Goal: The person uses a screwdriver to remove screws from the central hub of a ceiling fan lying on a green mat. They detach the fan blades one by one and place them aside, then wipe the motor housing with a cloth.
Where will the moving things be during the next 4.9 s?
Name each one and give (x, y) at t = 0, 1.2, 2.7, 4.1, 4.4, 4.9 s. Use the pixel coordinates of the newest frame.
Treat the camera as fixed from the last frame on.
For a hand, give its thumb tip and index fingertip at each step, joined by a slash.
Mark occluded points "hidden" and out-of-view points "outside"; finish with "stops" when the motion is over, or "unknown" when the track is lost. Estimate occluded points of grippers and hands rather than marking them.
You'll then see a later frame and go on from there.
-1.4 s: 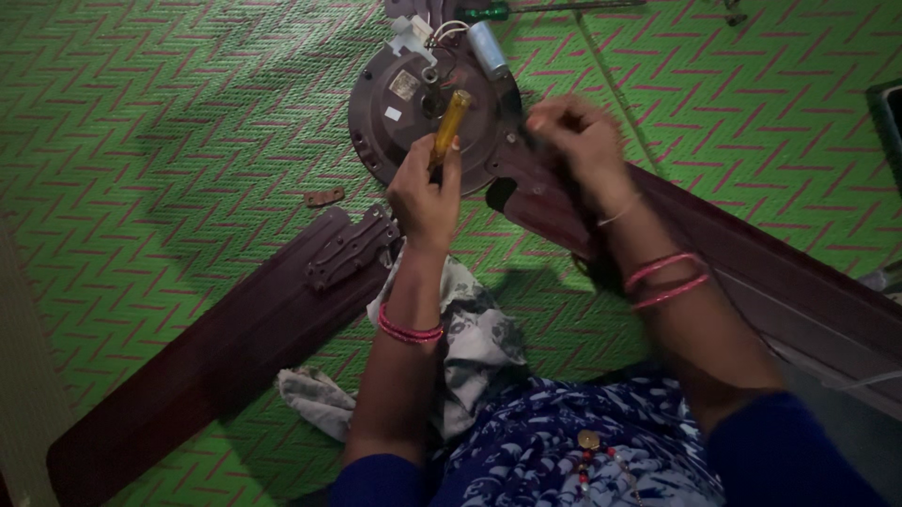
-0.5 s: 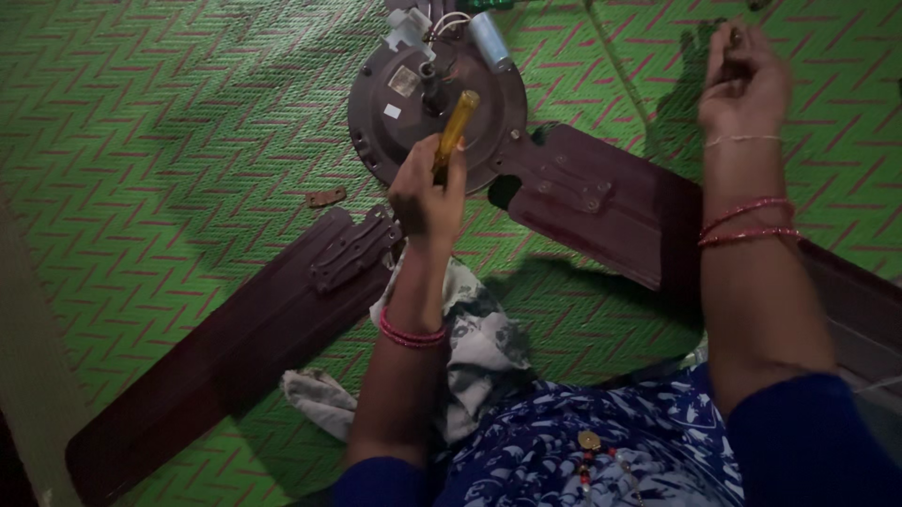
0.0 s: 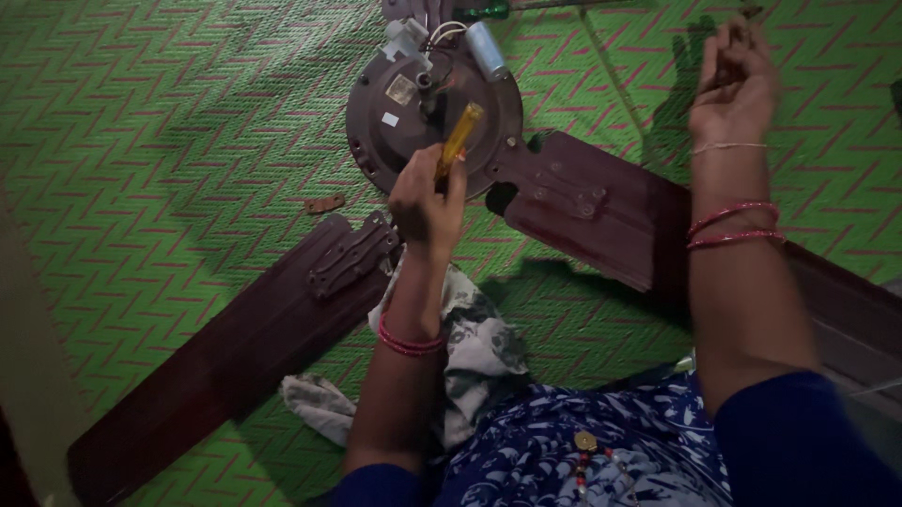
yellow-handled screwdriver: (457, 141) (448, 91) (498, 72) (536, 85) (534, 86) (537, 77)
left hand: (459, 158)/(443, 149) (486, 111)/(468, 127) (524, 86)/(503, 69) (542, 112)/(522, 104) (538, 118)/(525, 103) (532, 116)/(520, 110)
right hand: (736, 53)/(752, 25) (682, 38)/(676, 28) (529, 70)/(524, 42) (535, 49)/(531, 30) (526, 56)/(529, 32) (549, 45)/(532, 35)

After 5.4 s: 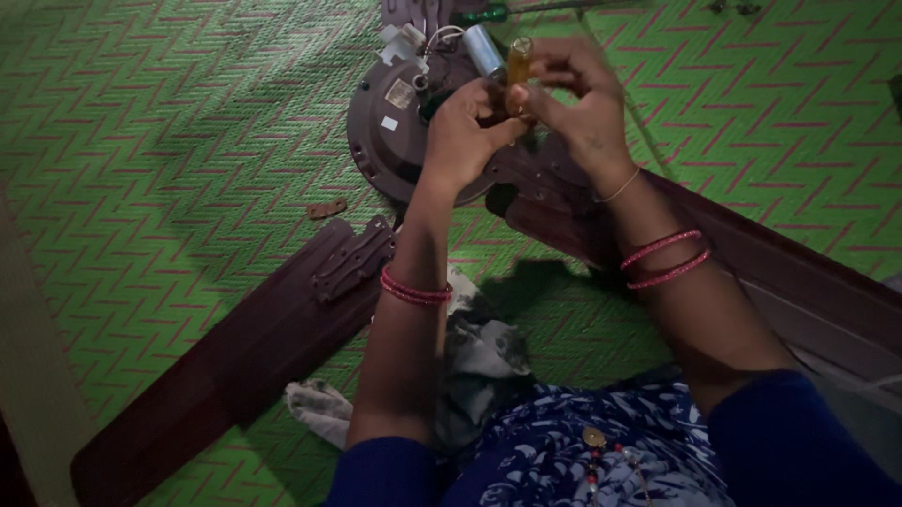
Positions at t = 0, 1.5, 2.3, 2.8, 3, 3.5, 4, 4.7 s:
yellow-handled screwdriver: (517, 77) (522, 68) (506, 87) (530, 76) (517, 79) (476, 44) stops
left hand: (524, 127)/(510, 105) (527, 113)/(518, 99) (531, 121)/(525, 105) (532, 121)/(520, 116) (538, 119)/(515, 102) (505, 81)/(493, 92) (498, 79)/(491, 86) (502, 80)/(498, 83)
right hand: (519, 91)/(532, 51) (531, 59)/(518, 14) (559, 88)/(553, 77) (561, 87)/(554, 77) (561, 89)/(553, 78) (533, 124)/(540, 113) (509, 150)/(524, 136) (515, 158)/(522, 127)

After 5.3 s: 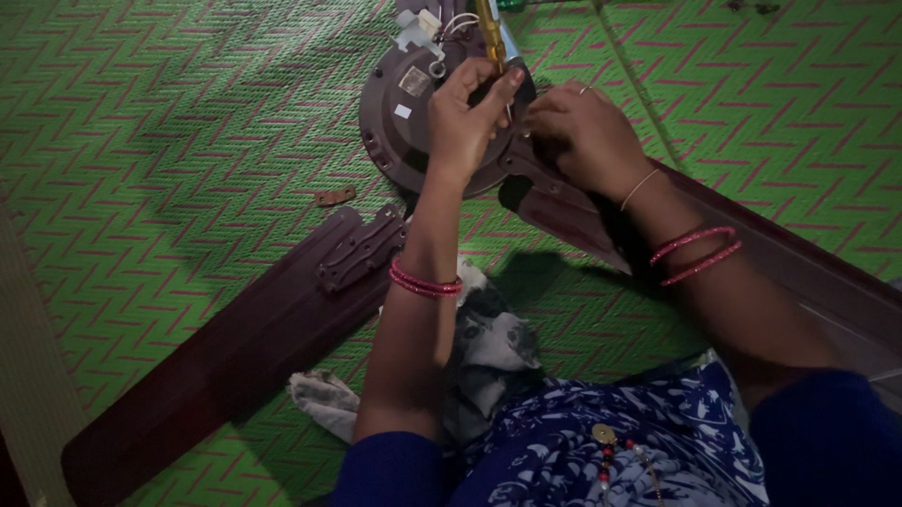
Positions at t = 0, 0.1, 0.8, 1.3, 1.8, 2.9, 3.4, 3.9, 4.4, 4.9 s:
yellow-handled screwdriver: (492, 39) (490, 39) (491, 38) (489, 39) (490, 35) (466, 103) (496, 169) stops
left hand: (516, 73)/(511, 78) (516, 73)/(509, 80) (516, 72)/(511, 80) (515, 74)/(509, 82) (516, 71)/(508, 83) (514, 81)/(508, 76) (503, 142)/(516, 122) (506, 142)/(513, 123) (507, 144)/(511, 123) (503, 148)/(509, 127)
right hand: (551, 145)/(524, 129) (535, 140)/(526, 125) (529, 141)/(537, 123) (529, 144)/(538, 125) (525, 144)/(536, 127) (537, 145)/(549, 124) (537, 140)/(551, 119) (535, 141)/(557, 112) (528, 141)/(534, 125) (527, 142)/(532, 125)

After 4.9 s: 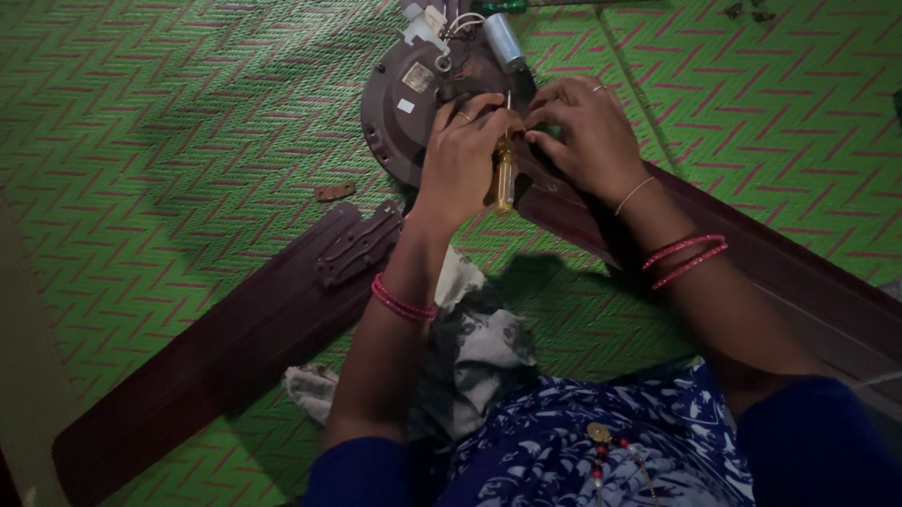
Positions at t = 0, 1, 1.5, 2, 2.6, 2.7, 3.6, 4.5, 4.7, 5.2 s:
yellow-handled screwdriver: (506, 169) (505, 172) (505, 170) (509, 174) (512, 175) (514, 179) (436, 238) (197, 239) (237, 232) (399, 244)
maroon fan blade: (740, 259) (740, 259) (740, 259) (740, 259) (742, 262) (748, 266) (674, 269) (404, 258) (417, 253) (302, 277)
small metal screw: (524, 130) (528, 129) (624, 84) hidden hidden hidden hidden hidden hidden hidden
left hand: (507, 147)/(513, 125) (509, 161)/(514, 122) (503, 153)/(512, 125) (505, 152)/(515, 129) (506, 156)/(519, 130) (505, 160)/(518, 133) (421, 170)/(415, 166) (201, 221)/(192, 236) (230, 208)/(220, 207) (399, 232)/(398, 203)
right hand: (530, 141)/(536, 125) (531, 140)/(535, 128) (633, 80)/(624, 80) (743, 32)/(712, 40) (575, 134)/(596, 139) (572, 133)/(599, 138) (452, 197)/(463, 184) (594, 203)/(608, 176) (602, 200)/(620, 169) (481, 261)/(510, 177)

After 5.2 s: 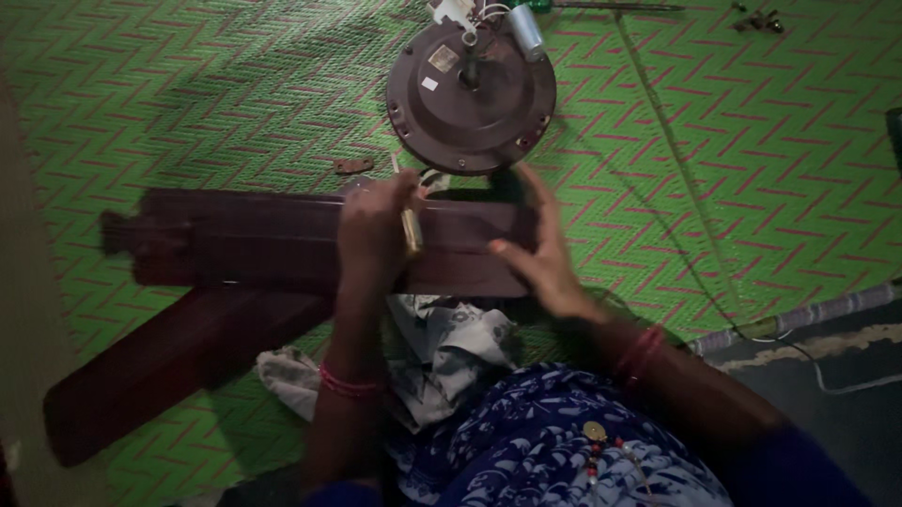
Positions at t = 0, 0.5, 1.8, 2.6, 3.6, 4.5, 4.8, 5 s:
yellow-handled screwdriver: (409, 225) (422, 232) (385, 61) (500, 204) (546, 267) (492, 256) (450, 204) (459, 149)
maroon fan blade: (327, 244) (265, 253) (242, 246) stops
ceiling fan motor housing with one blade: (471, 93) (471, 93) (467, 82) (542, 147) (567, 136) (577, 129) (592, 128) (599, 133)
left hand: (409, 214)/(411, 184) (422, 199)/(420, 178) (402, 28)/(384, 14) (499, 178)/(472, 188) (557, 244)/(538, 232) (524, 215)/(507, 189) (489, 161)/(471, 158) (478, 128)/(471, 108)
right hand: (493, 248)/(527, 167) (461, 238)/(480, 167) (498, 131)/(544, 69) (590, 104)/(609, 73) (502, 145)/(495, 73) (602, 10)/outside (659, 30)/(666, 13) (696, 32)/(707, 16)

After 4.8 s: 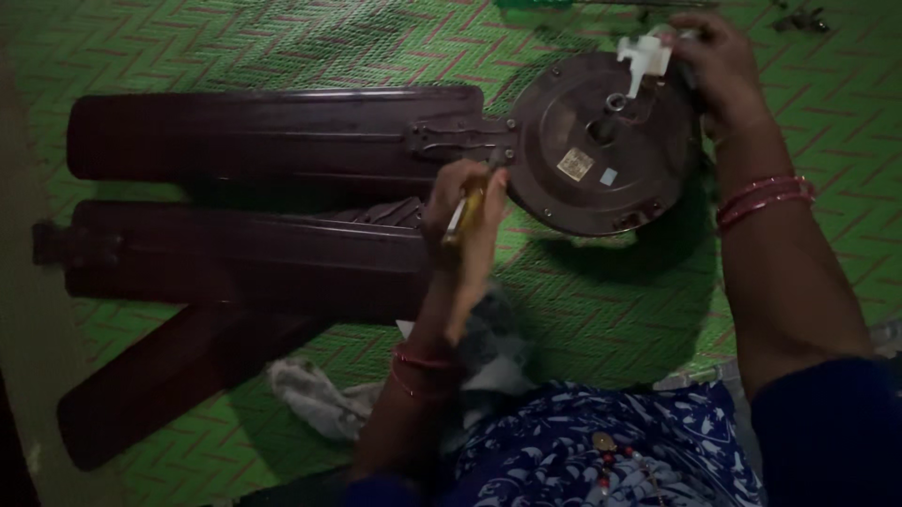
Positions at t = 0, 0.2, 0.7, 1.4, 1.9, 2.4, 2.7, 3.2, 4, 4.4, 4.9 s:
yellow-handled screwdriver: (464, 215) (473, 163) (483, 88) (523, 70) (511, 93) (498, 87) (518, 70) (500, 82) (514, 86) stops
left hand: (502, 175)/(485, 172) (492, 143)/(485, 123) (518, 101)/(500, 106) (536, 98)/(518, 85) (520, 106)/(507, 104) (514, 101)/(504, 91) (509, 103)/(506, 94) (510, 102)/(497, 94) (518, 109)/(517, 88) (529, 101)/(503, 89) (522, 104)/(503, 93)
right hand: (671, 46)/(679, 30) (709, 48)/(719, 32) (601, 42)/(598, 28) (515, 59)/(498, 46) (501, 72)/(476, 41) (497, 66)/(489, 39) (496, 57)/(522, 38) (491, 64)/(483, 42) (521, 62)/(497, 53) (511, 45)/(488, 38) (516, 48)/(489, 20)

